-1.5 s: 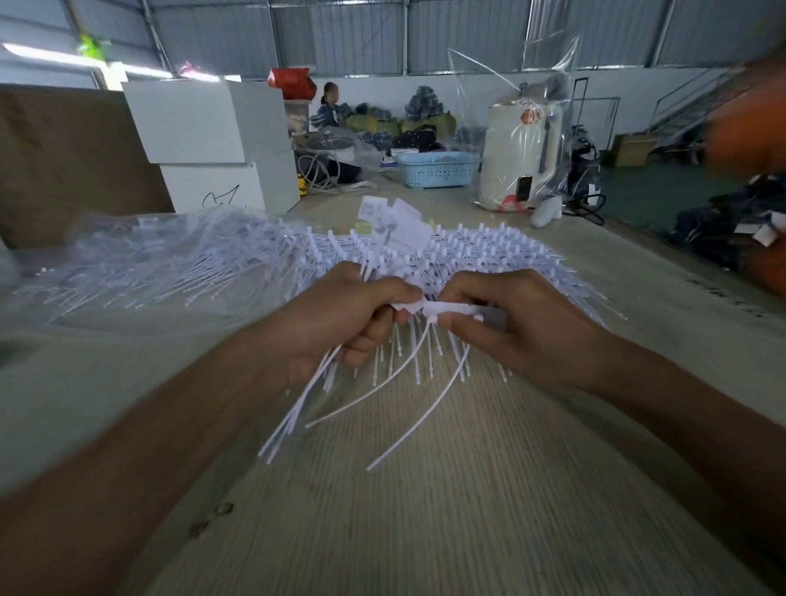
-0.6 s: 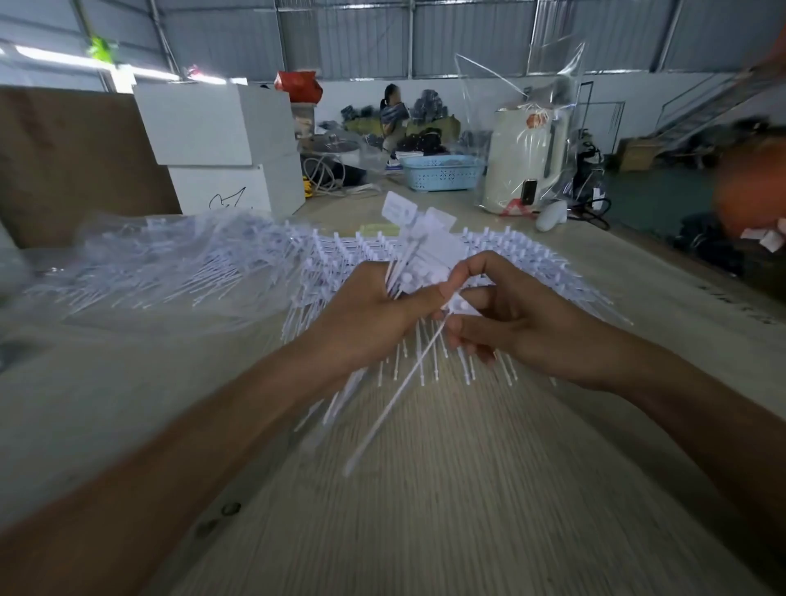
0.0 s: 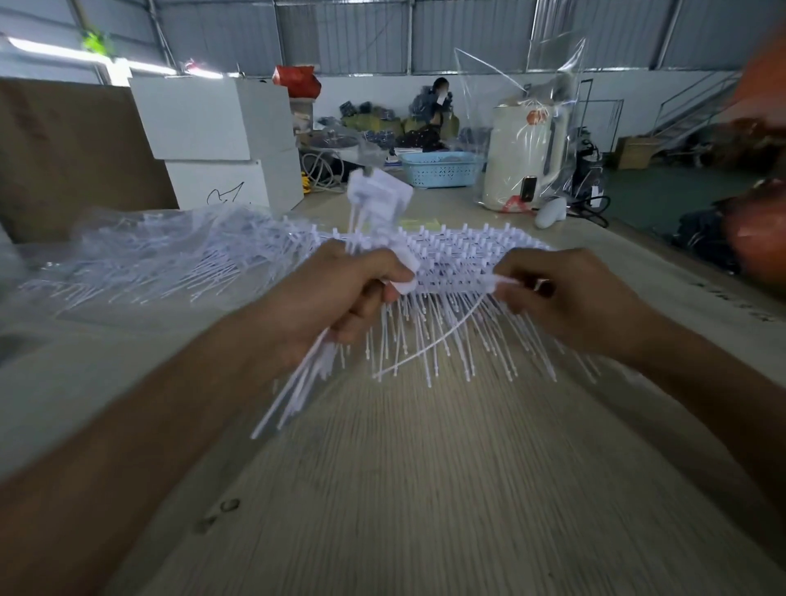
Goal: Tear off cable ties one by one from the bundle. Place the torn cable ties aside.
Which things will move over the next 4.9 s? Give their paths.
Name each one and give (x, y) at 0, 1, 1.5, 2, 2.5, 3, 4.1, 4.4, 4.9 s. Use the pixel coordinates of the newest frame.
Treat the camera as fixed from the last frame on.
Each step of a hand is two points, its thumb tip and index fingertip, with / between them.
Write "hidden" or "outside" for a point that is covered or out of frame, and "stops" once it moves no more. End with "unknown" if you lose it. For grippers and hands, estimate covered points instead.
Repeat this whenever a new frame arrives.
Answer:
bunch of white cable ties: (356, 264) (386, 226) (185, 291) (210, 259) (232, 246) (253, 234) hidden hidden hidden
clear plastic bag of cable ties: (174, 261) (174, 261) (174, 261) (144, 251) (144, 250) (150, 258) (170, 261) stops
left hand: (408, 276)/(391, 299) (388, 233)/(379, 274) (163, 291)/(172, 283) (180, 275)/(171, 283) unknown
right hand: (491, 286)/(498, 300) (448, 304)/(440, 275) (258, 245)/(264, 217) (252, 206)/(252, 220) (219, 168)/(247, 209) (258, 192)/(247, 188) (443, 277)/(444, 288) (440, 280)/(436, 286) (437, 284)/(436, 286)

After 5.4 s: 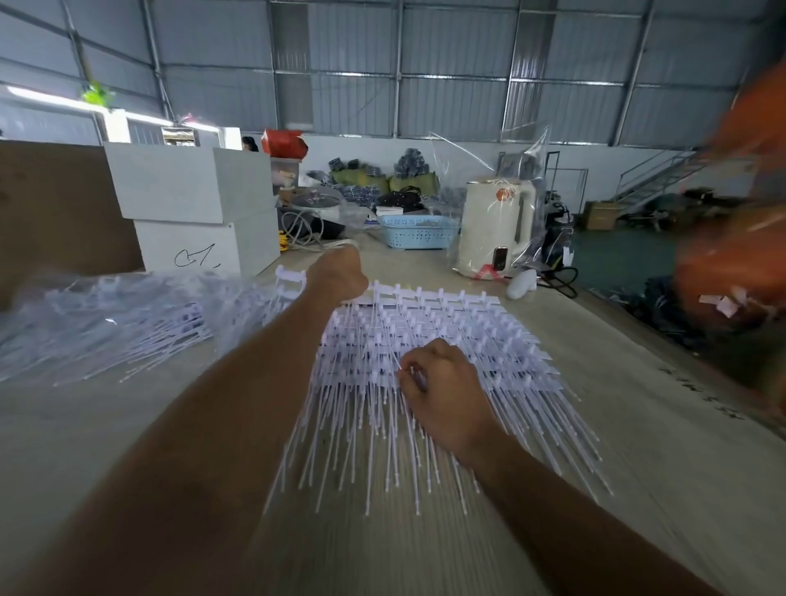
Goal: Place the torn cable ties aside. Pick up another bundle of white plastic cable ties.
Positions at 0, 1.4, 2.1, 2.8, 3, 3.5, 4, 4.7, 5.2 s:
strip of white cable ties: (381, 295) (380, 169) (355, 261) (350, 338) (372, 345) (352, 369) (368, 366) (361, 366) (357, 368)
bunch of white cable ties: hidden hidden hidden hidden hidden hidden hidden (536, 333) (497, 351)
left hand: (355, 279)/(353, 280) (332, 199)/(349, 189) (399, 333)/(403, 326) (377, 391)/(391, 396) (371, 424)/(377, 454) (422, 349)/(424, 341) (454, 324)/(423, 352) (453, 327)/(442, 359) (439, 342)/(430, 355)
right hand: (401, 368)/(399, 364) (434, 293)/(420, 278) (470, 305)/(458, 293) (498, 309)/(483, 294) (494, 317)/(479, 306) (487, 369)/(477, 352) (485, 350)/(483, 360) (528, 335)/(510, 329) (474, 335)/(472, 351)

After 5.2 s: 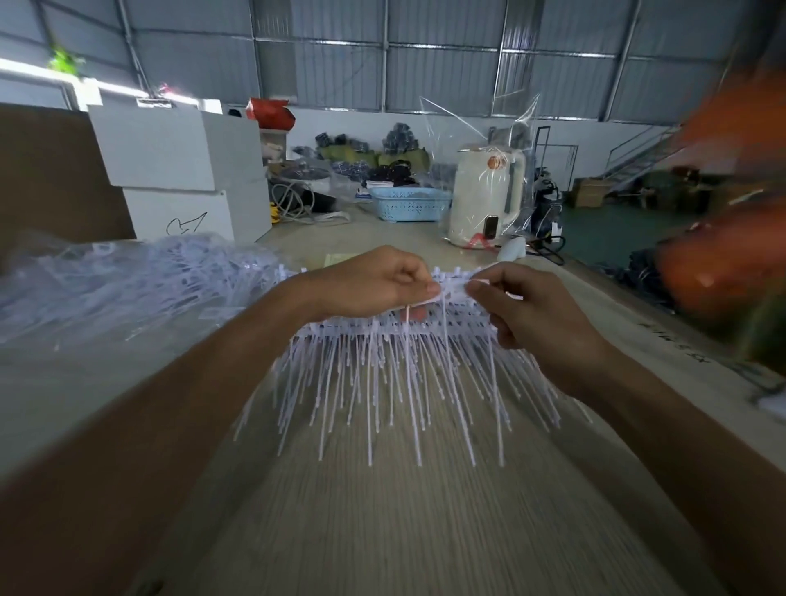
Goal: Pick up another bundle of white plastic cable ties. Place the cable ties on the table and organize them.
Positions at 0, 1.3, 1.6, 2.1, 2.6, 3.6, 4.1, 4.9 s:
strip of white cable ties: (362, 313) (364, 323) (374, 321) (342, 320) (343, 325) (327, 350) (321, 345) (334, 351)
bunch of white cable ties: (491, 295) (510, 266) (488, 291) (461, 296) (461, 303) (460, 301) (459, 323) (446, 325)
left hand: (438, 290)/(429, 304) (441, 309)/(419, 338) (432, 310)/(441, 322) (405, 291)/(400, 298) (414, 290)/(410, 319) (406, 324)/(428, 312) (426, 331)/(413, 311) (401, 314)/(387, 345)
right hand: (471, 282)/(469, 296) (494, 275)/(493, 288) (475, 288)/(464, 299) (436, 301)/(444, 312) (436, 305)/(442, 319) (443, 299)/(442, 313) (425, 313)/(426, 322) (425, 331)/(436, 338)

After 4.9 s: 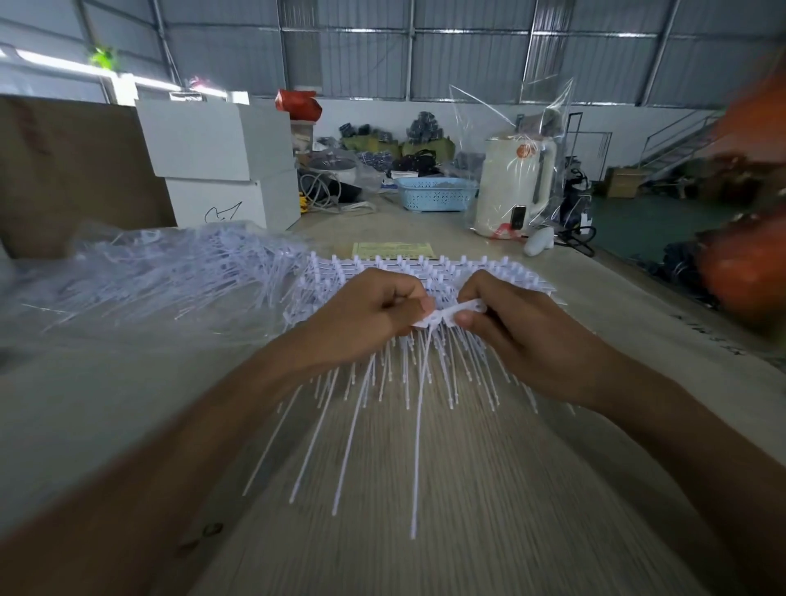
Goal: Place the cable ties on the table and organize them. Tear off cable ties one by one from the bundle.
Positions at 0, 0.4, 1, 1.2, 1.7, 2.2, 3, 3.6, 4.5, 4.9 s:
strip of white cable ties: (368, 332) (358, 328) (363, 330) (363, 332) (368, 323) (379, 321) (372, 324) (390, 320) (403, 311) (384, 324)
bunch of white cable ties: (476, 310) (528, 315) (479, 303) (479, 302) (517, 262) (504, 272) (494, 286) (500, 271) (491, 275) (478, 285)
left hand: (432, 299)/(419, 327) (416, 296)/(415, 318) (427, 309)/(439, 323) (425, 307)/(436, 321) (425, 294)/(442, 292) (442, 294)/(436, 305) (420, 293)/(416, 321) (447, 318)/(448, 307) (421, 278)/(408, 317) (422, 293)/(394, 323)
right hand: (455, 314)/(466, 321) (504, 275)/(507, 288) (472, 316)/(459, 274) (472, 307)/(474, 326) (489, 263)/(480, 275) (460, 287)/(473, 313) (476, 307)/(463, 314) (479, 282)/(458, 275) (458, 288)/(469, 330) (457, 306)/(461, 297)

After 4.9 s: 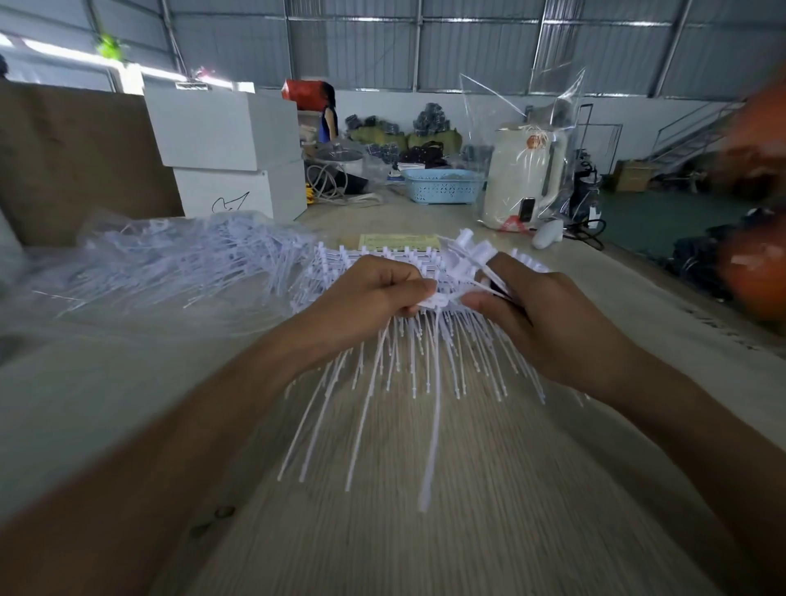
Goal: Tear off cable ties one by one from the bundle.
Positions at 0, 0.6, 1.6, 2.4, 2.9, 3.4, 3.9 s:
strip of white cable ties: (393, 313) (409, 311) (415, 312) (407, 317) (411, 323) (444, 307) (447, 315)
bunch of white cable ties: (489, 275) (513, 253) (495, 267) (495, 268) (493, 271) (525, 248) (507, 260)
left hand: (431, 283)/(404, 313) (446, 281)/(435, 308) (441, 284)/(424, 317) (435, 283)/(420, 318) (445, 299)/(420, 331) (444, 297)/(463, 289) (460, 301)/(446, 294)
right hand: (468, 295)/(471, 287) (494, 255)/(494, 287) (456, 294)/(475, 322) (463, 301)/(472, 316) (461, 302)/(488, 339) (488, 260)/(482, 297) (462, 283)/(476, 321)

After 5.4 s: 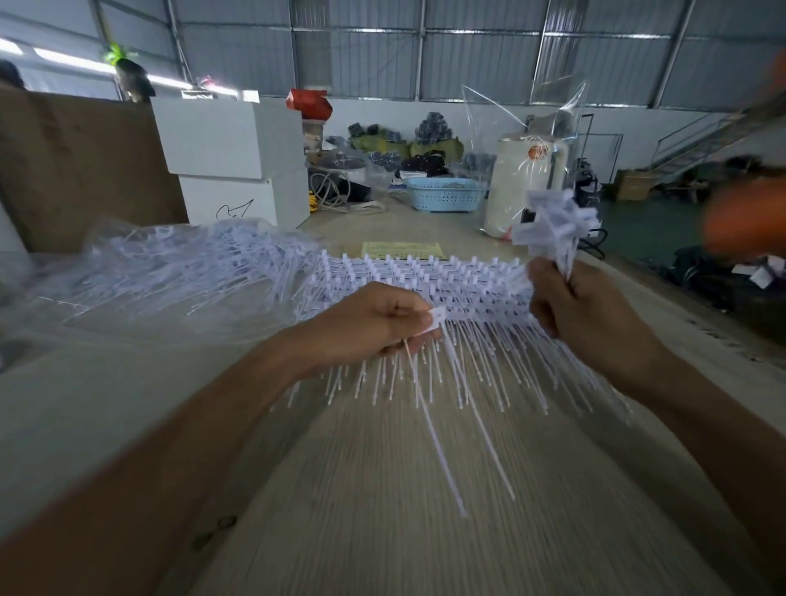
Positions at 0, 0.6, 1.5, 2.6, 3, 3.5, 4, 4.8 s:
strip of white cable ties: (427, 329) (460, 315) (423, 322) hidden hidden hidden hidden hidden
bunch of white cable ties: (560, 248) (515, 270) (591, 231) (506, 273) (514, 273) (498, 260) (488, 305) (410, 255)
left hand: (428, 315)/(431, 342) (449, 314)/(453, 296) (431, 303)/(435, 309) (482, 277)/(477, 223) (517, 324)/(487, 278) (514, 290)/(513, 256) (515, 325)/(506, 300) (433, 227)/(438, 261)
right hand: (534, 258)/(543, 308) (474, 287)/(482, 323) (551, 240)/(563, 279) (456, 287)/(459, 297) (464, 292)/(457, 309) (455, 291)/(444, 309) (443, 307)/(434, 347) (411, 329)/(411, 365)

